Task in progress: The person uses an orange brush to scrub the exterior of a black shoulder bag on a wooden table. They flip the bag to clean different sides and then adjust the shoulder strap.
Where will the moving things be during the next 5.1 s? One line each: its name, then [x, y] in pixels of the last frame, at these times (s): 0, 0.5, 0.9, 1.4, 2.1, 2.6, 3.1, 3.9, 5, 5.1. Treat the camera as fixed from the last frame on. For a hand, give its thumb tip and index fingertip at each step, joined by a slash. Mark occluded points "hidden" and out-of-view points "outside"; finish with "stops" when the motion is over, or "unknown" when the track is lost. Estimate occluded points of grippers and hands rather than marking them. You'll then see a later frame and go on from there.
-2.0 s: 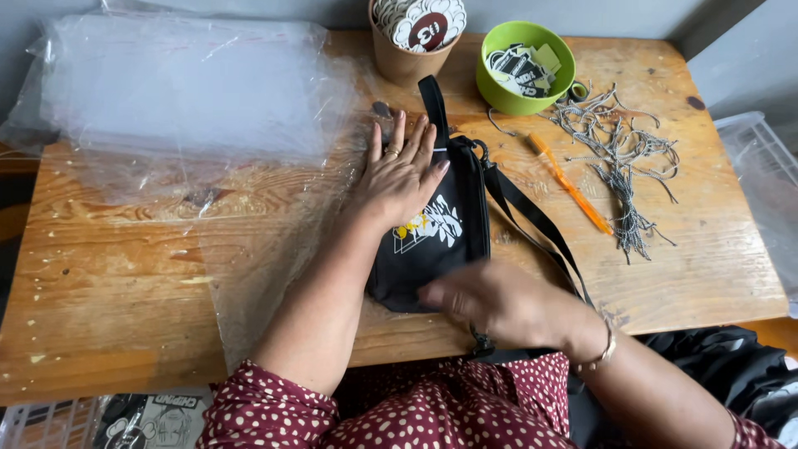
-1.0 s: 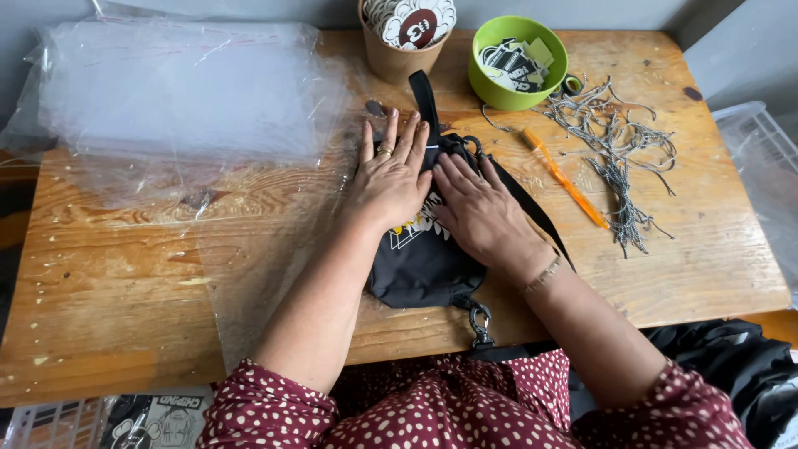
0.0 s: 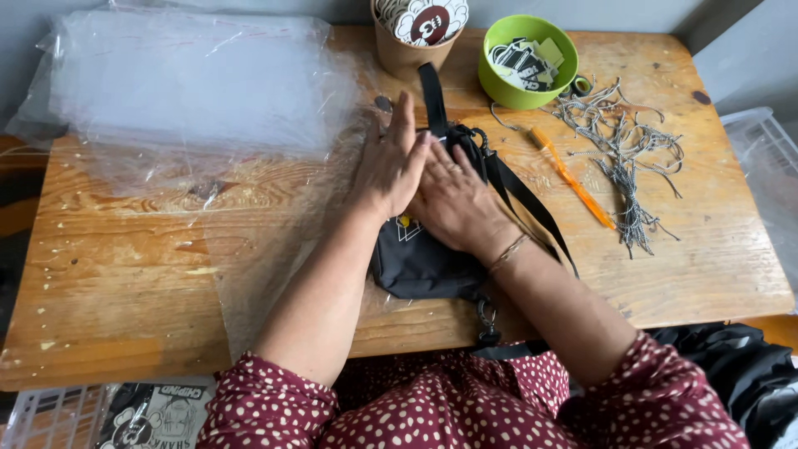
left hand: [430, 133]/[412, 89] [444, 161]/[429, 115] [444, 165]/[429, 115] [445, 168]/[431, 109] [473, 203]/[490, 189] [463, 202]/[472, 197] [461, 198]/[463, 193] [486, 212]/[487, 203] [489, 178]/[472, 205] [491, 178]/[480, 201]
right hand: [397, 199]/[408, 156] [410, 266]/[410, 220] [431, 268]/[419, 255] [494, 216]/[533, 164] [519, 208]/[525, 179] [528, 206]/[526, 197] [506, 234]/[488, 217] [526, 229]/[521, 202] [563, 136]/[574, 95] [525, 166]/[530, 114]

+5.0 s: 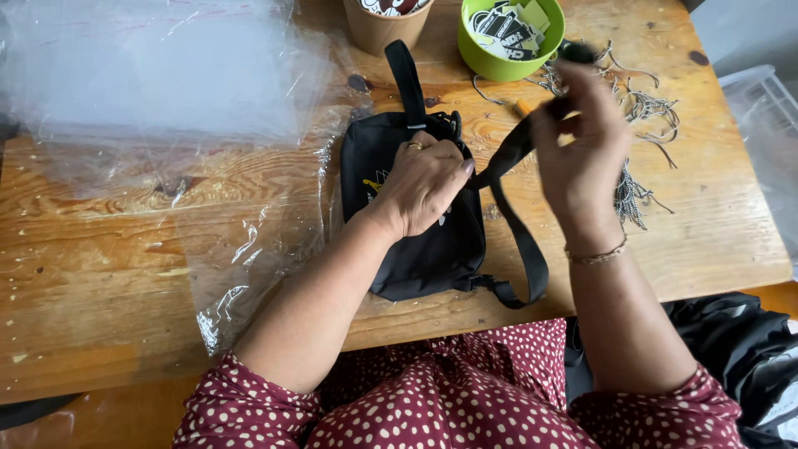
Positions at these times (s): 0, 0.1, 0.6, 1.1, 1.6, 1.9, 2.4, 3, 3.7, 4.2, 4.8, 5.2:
black shoulder bag with strap: [413, 207] [412, 208] [417, 208] [416, 208] [419, 210] [419, 211] [421, 211] [423, 210] [423, 214] [428, 216] stops
left hand: [466, 162]/[453, 192] [468, 163]/[460, 187] [475, 176]/[493, 174] [484, 174]/[493, 177] [492, 176]/[497, 177] [455, 138]/[469, 137] [431, 123]/[435, 113] [453, 134]/[456, 124] [486, 196]/[491, 180] [503, 190]/[494, 173] [513, 212]/[493, 130] [508, 217]/[493, 128]
right hand: [543, 114]/[552, 69] [504, 148]/[507, 91] [503, 167]/[491, 164] [488, 226]/[481, 208] [473, 101]/[480, 94] [493, 169]/[500, 167] [524, 229]/[520, 228] [556, 259]/[544, 265] [535, 164]/[540, 153] [527, 163]/[528, 143] [484, 201]/[484, 188] [496, 179]/[495, 169]

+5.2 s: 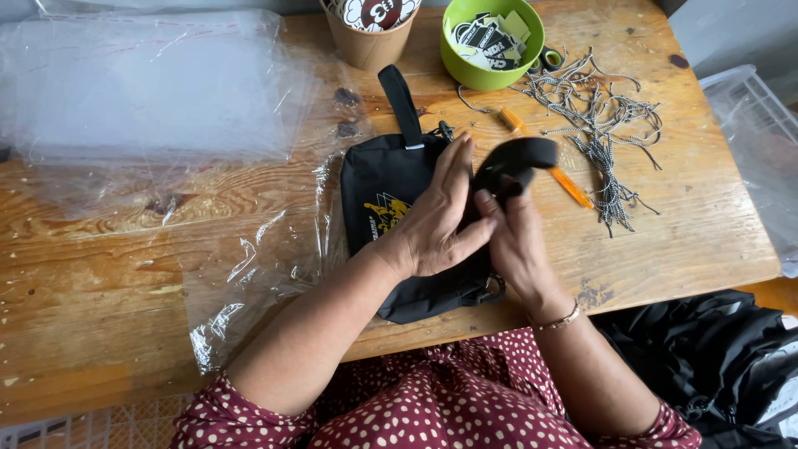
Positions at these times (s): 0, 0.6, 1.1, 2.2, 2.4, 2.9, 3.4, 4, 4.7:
left hand: [492, 224]/[475, 137] [477, 226]/[469, 191] [449, 214]/[465, 202] [453, 204]/[456, 204] [457, 201]/[461, 205] [454, 195]/[456, 201] [459, 197]/[460, 199] [457, 201]/[461, 202] [483, 205]/[486, 191]
right hand: [481, 187]/[480, 177] [518, 175]/[518, 173] [540, 178]/[540, 179] [460, 202]/[468, 195] [464, 213]/[467, 201] [465, 200]/[465, 185] [468, 175]/[498, 121] [459, 169]/[469, 164] [445, 193]/[443, 177]

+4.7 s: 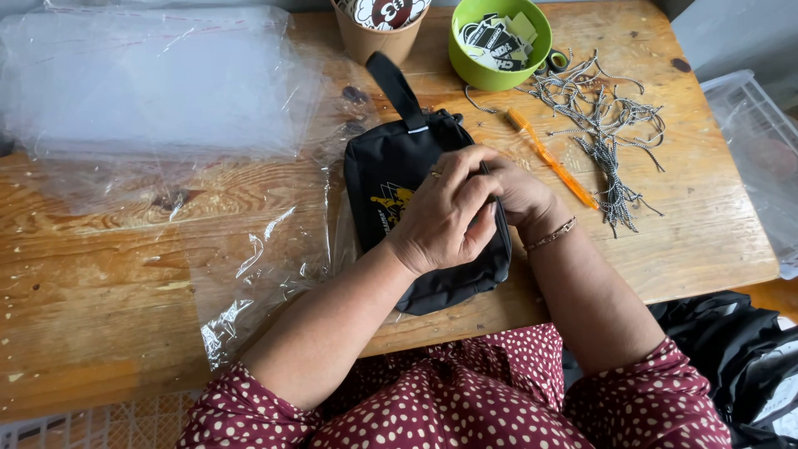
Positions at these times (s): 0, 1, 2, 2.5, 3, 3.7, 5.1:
left hand: [496, 203]/[498, 189] [471, 178]/[439, 129] [472, 177]/[434, 129] [475, 188]/[442, 131] [455, 170]/[411, 128] [461, 169]/[424, 128] [470, 176]/[441, 128]
right hand: [454, 191]/[452, 175] [473, 99]/[398, 147] [482, 109]/[417, 131] [442, 122]/[423, 140] [479, 127]/[470, 149] [438, 152]/[434, 133] [466, 160]/[458, 153]

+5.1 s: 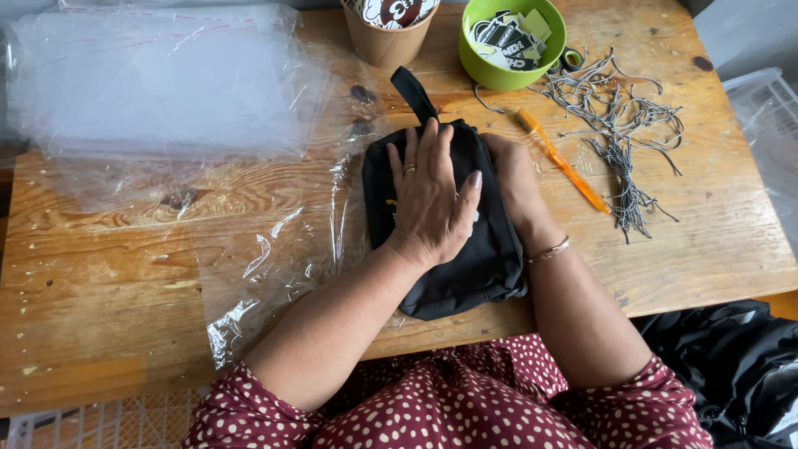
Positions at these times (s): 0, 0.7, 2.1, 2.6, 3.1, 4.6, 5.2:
left hand: [477, 179]/[449, 128] [487, 188]/[460, 129] [468, 171]/[440, 128] [460, 168]/[432, 126] [460, 167]/[433, 129] [484, 186]/[443, 135] [482, 195]/[446, 134]
right hand: [474, 161]/[466, 154] [487, 142]/[466, 142] [475, 164]/[473, 164] [469, 160]/[466, 155] [457, 221]/[450, 198] [484, 178]/[463, 170] [471, 149]/[479, 143]

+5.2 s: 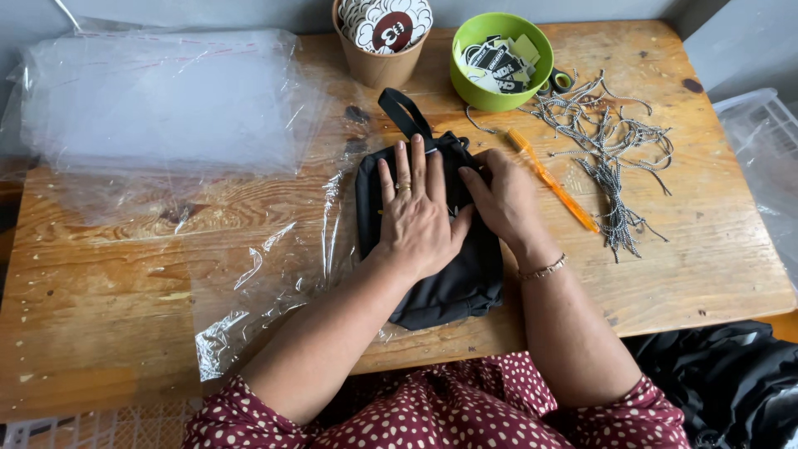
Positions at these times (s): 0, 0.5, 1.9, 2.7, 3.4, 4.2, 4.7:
black shoulder bag with strap: [429, 232] [447, 218] [447, 205] [413, 204] [411, 205] [413, 186] [411, 172]
left hand: [471, 213]/[436, 154] [475, 218]/[457, 164] [470, 196]/[446, 156] unknown
right hand: [461, 169]/[470, 162] [483, 164]/[491, 152] [476, 168]/[486, 152] [484, 284]/[478, 249] [467, 282]/[449, 263] [472, 257]/[483, 247] [486, 236]/[483, 243]

